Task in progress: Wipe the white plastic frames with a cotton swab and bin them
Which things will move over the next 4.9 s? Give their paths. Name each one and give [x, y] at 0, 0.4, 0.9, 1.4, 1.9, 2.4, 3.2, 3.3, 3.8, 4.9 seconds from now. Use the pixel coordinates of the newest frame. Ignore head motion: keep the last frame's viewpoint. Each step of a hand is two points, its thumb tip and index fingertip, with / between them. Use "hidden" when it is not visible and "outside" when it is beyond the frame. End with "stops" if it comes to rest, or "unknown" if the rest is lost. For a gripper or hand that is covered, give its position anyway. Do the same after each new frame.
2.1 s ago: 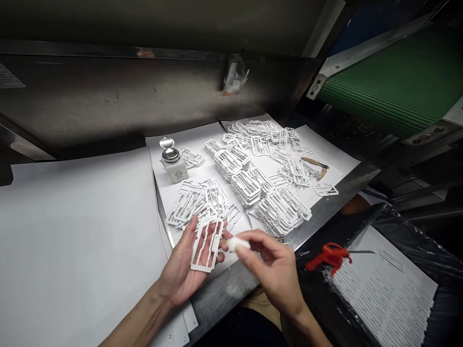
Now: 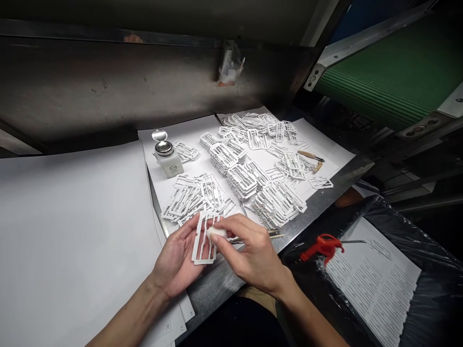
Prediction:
white cotton swab: [216, 233] [221, 255] [215, 249] [226, 246] [230, 244] [204, 221] [202, 238] [204, 256] [194, 270] [206, 261]
small stack of white plastic frames: [205, 239] [197, 229] [198, 228] [168, 198] [161, 201] [155, 245] [157, 246] [152, 246] [149, 251] [156, 261]
white plastic frame: hidden hidden hidden [188, 206] [179, 206] [185, 245] [186, 243] [183, 242] [181, 243] [185, 249]
left hand: [202, 218]/[214, 220] [191, 211]/[212, 210] [190, 211]/[210, 208] [184, 201]/[176, 198] [180, 203]/[175, 198] [182, 241]/[176, 229] [183, 237]/[182, 227] [179, 234]/[179, 226] [177, 239]/[173, 232] [172, 241]/[178, 234]
right hand: [218, 237]/[212, 227] [219, 264]/[211, 254] [221, 256]/[212, 246] [230, 251]/[224, 241] [233, 248]/[229, 239] [208, 225]/[202, 217] [205, 244]/[198, 236] [207, 260]/[199, 251] [202, 275]/[193, 265] [205, 264]/[204, 257]

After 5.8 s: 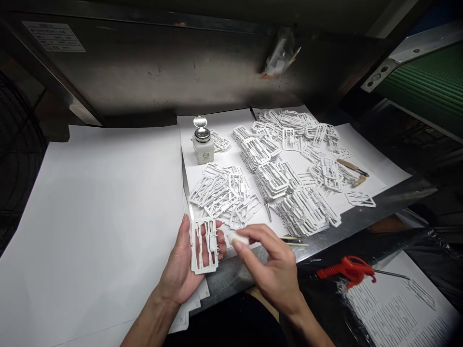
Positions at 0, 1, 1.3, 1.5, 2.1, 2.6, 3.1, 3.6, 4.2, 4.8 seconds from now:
white cotton swab: [238, 240] [229, 233] [221, 264] [225, 261] [236, 258] [237, 254] [245, 234] [239, 218] [217, 269] [235, 265]
small stack of white plastic frames: [204, 246] [203, 244] [202, 242] [198, 240] [192, 186] [195, 185] [183, 221] [190, 242] [189, 239] [186, 238]
white plastic frame: hidden hidden hidden hidden hidden [204, 194] [207, 227] [218, 244] [215, 236] [213, 235]
left hand: [191, 217]/[218, 221] [197, 217]/[217, 224] [194, 215]/[213, 220] [189, 215]/[207, 218] [203, 195]/[195, 188] [210, 194]/[198, 187] [204, 223]/[201, 215] [214, 243]/[211, 231] [212, 234]/[206, 230] [210, 232]/[205, 227]
right hand: [239, 247]/[236, 236] [230, 239]/[222, 231] [222, 271]/[213, 263] [230, 268]/[222, 257] [239, 262]/[234, 254] [240, 259]/[235, 250] [246, 238]/[242, 229] [239, 222]/[234, 214] [229, 272]/[221, 258] [235, 270]/[228, 258]

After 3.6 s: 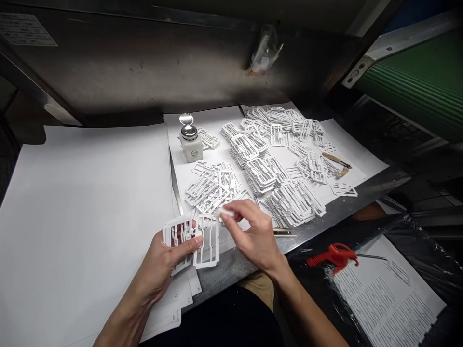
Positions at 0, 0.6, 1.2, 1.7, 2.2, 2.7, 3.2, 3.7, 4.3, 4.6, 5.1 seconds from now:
white cotton swab: [226, 213] [206, 264] [224, 259] [228, 258] [220, 260] [226, 238] [220, 218] [217, 214] [196, 240] [183, 255] [194, 262]
small stack of white plastic frames: [179, 240] [177, 237] [174, 237] [175, 238] [179, 243] [189, 243] [194, 243] [198, 243] [193, 239] [191, 231] [185, 234]
white plastic frame: [207, 240] [204, 233] [202, 231] [204, 232] [207, 233] [192, 241] [195, 242] [199, 242] [195, 238] [192, 229] [187, 233]
left hand: [203, 239]/[200, 229] [201, 230]/[195, 227] [198, 229]/[194, 224] [200, 229]/[197, 225] [190, 221]/[198, 221] [186, 227]/[205, 220] [197, 232]/[204, 231] [195, 225]/[209, 221] [186, 216]/[203, 214] [181, 215]/[200, 218] [173, 213]/[197, 211]
right hand: [226, 217]/[222, 209] [218, 266]/[209, 253] [223, 264]/[217, 253] [226, 258]/[222, 251] [222, 249]/[222, 260] [225, 247]/[221, 234] [216, 219]/[210, 215] [218, 216]/[212, 210] [197, 240]/[191, 237] [190, 253]/[185, 253] [202, 264]/[193, 258]

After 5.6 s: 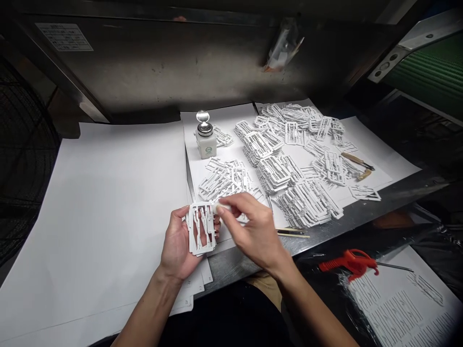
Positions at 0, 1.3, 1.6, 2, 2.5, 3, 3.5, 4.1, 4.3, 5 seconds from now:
white cotton swab: [221, 208] [248, 221] [253, 220] [247, 212] [239, 213] [235, 256] [244, 250] [233, 260] [230, 262] [222, 216]
small stack of white plastic frames: [201, 228] [205, 171] [192, 172] [184, 226] [193, 237] [188, 234] [189, 234] [195, 236] [204, 233] [204, 249]
white plastic frame: hidden [214, 178] [212, 174] [215, 228] [222, 236] [217, 230] [218, 227] [225, 229] [220, 238] [205, 245]
left hand: [192, 206]/[210, 209] [216, 181]/[209, 171] [211, 178]/[205, 170] [208, 228]/[199, 213] [215, 236]/[205, 223] [210, 231]/[199, 217] [213, 230]/[202, 216] [214, 225]/[212, 222] [219, 229]/[216, 223] [200, 225]/[217, 230]
right hand: [223, 211]/[217, 205] [247, 218]/[244, 220] [253, 218]/[249, 219] [250, 214]/[245, 208] [241, 217]/[235, 209] [239, 261]/[231, 252] [246, 248]/[242, 249] [235, 247]/[236, 258] [229, 265]/[227, 267] [224, 217]/[217, 212]

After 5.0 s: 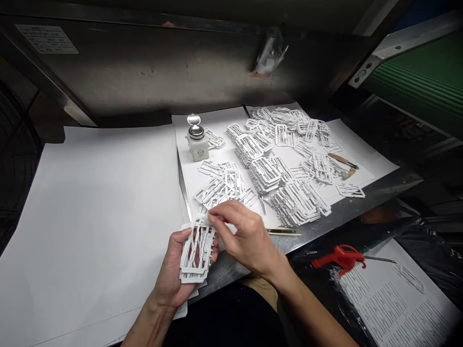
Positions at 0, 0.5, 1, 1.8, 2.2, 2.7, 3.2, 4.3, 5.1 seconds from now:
white cotton swab: [215, 218] [228, 234] [210, 258] [212, 274] [217, 274] hidden hidden [228, 258] [230, 248]
small stack of white plastic frames: [198, 252] [198, 242] [197, 240] [190, 238] [194, 240] [189, 235] [204, 234] [187, 234] [185, 236]
white plastic frame: [198, 248] [199, 237] [198, 235] hidden hidden hidden hidden hidden hidden
white plastic frame: hidden hidden hidden hidden hidden [239, 206] [225, 221] [208, 232] [207, 234]
left hand: [193, 228]/[210, 232] [194, 222]/[212, 221] [191, 221]/[208, 220] [200, 220]/[209, 215] [193, 218]/[209, 215] [201, 225]/[203, 213] [215, 215]/[220, 212] [200, 219]/[212, 212] [197, 221]/[210, 215]
right hand: [217, 219]/[210, 214] [229, 240]/[223, 234] [216, 263]/[206, 259] [211, 256]/[210, 245] [217, 259]/[214, 256] [241, 216]/[242, 210] [225, 245]/[228, 248] [227, 267]/[219, 260] [230, 257]/[222, 246]

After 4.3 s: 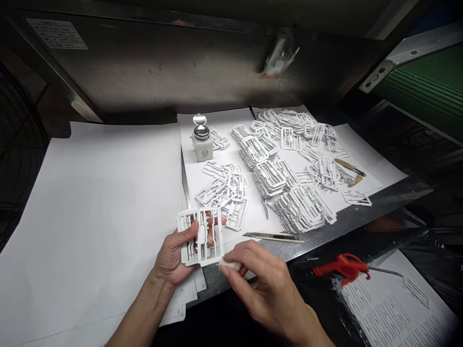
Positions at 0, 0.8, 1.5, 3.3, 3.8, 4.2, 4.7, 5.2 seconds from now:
white cotton swab: [229, 264] [231, 254] [223, 273] outside [366, 276] [298, 254] [228, 232] [238, 234]
small stack of white plastic frames: [188, 237] [186, 239] [181, 238] hidden hidden [207, 200] [208, 197] [197, 193]
white plastic frame: [210, 236] [208, 238] [204, 234] [454, 275] hidden hidden hidden hidden
left hand: [201, 222]/[214, 215] [198, 224]/[212, 218] [191, 227]/[200, 211] unknown
right hand: [228, 273]/[220, 266] [232, 264]/[224, 252] [227, 263]/[223, 266] outside [363, 211]/[355, 220] unknown

